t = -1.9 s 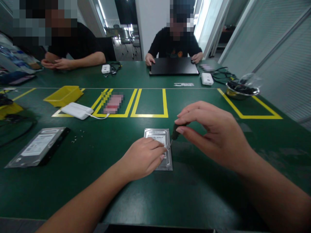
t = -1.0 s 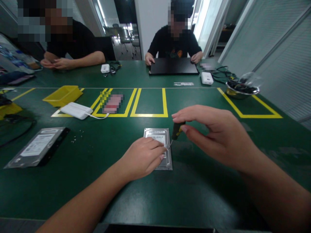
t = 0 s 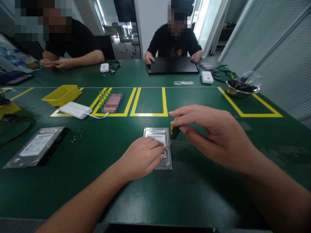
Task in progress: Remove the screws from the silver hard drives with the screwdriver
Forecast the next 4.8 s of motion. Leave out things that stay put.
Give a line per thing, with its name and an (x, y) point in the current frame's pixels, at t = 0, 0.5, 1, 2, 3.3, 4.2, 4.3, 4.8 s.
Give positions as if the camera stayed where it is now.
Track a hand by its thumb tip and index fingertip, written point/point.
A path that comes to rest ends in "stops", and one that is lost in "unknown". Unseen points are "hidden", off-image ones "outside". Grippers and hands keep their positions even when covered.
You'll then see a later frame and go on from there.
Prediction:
right hand: (187, 131)/(174, 127) (183, 132)/(172, 126) (186, 131)/(174, 126) (173, 130)/(176, 125) (183, 125)/(174, 123) (189, 126)/(174, 121) (190, 126)/(173, 123) (182, 129)/(172, 122)

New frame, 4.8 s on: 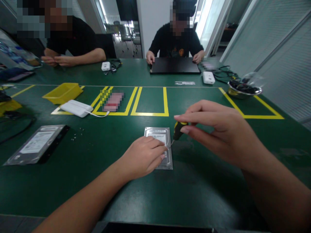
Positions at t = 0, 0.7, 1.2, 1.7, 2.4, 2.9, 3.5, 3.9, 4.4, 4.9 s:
black and yellow screwdriver: (177, 134) (177, 134) (176, 133) (177, 133) (177, 134) (177, 133) (226, 113) (205, 135) (194, 128) (192, 127)
right hand: (185, 129)/(174, 122) (183, 129)/(179, 121) (192, 128)/(179, 122) (189, 127)/(175, 123) (182, 128)/(179, 123) (178, 132)/(175, 121) (220, 122)/(216, 101) (197, 145)/(186, 125) (187, 143)/(185, 139) (192, 143)/(188, 139)

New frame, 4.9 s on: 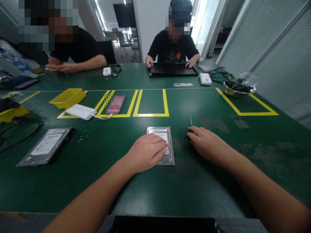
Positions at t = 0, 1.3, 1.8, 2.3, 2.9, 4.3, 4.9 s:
black and yellow screwdriver: (191, 124) (196, 129) stops
left hand: (166, 150)/(169, 148) (166, 151)/(167, 150) (150, 138)/(158, 133) (90, 128)/(90, 126) (85, 141)/(82, 141) (123, 123)/(125, 123) (142, 134)/(145, 136)
right hand: (192, 140)/(188, 137) (170, 160)/(169, 143) (162, 172)/(160, 156) (162, 169)/(160, 157) (163, 168)/(159, 156) (164, 167)/(160, 157) (161, 168)/(158, 153)

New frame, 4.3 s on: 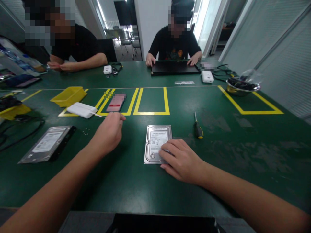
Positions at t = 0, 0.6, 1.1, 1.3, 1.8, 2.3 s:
left hand: (123, 121)/(125, 121) (142, 133)/(145, 134) (143, 133)/(143, 136) (145, 135)/(144, 138) (146, 137)/(147, 138) (144, 135)/(145, 136)

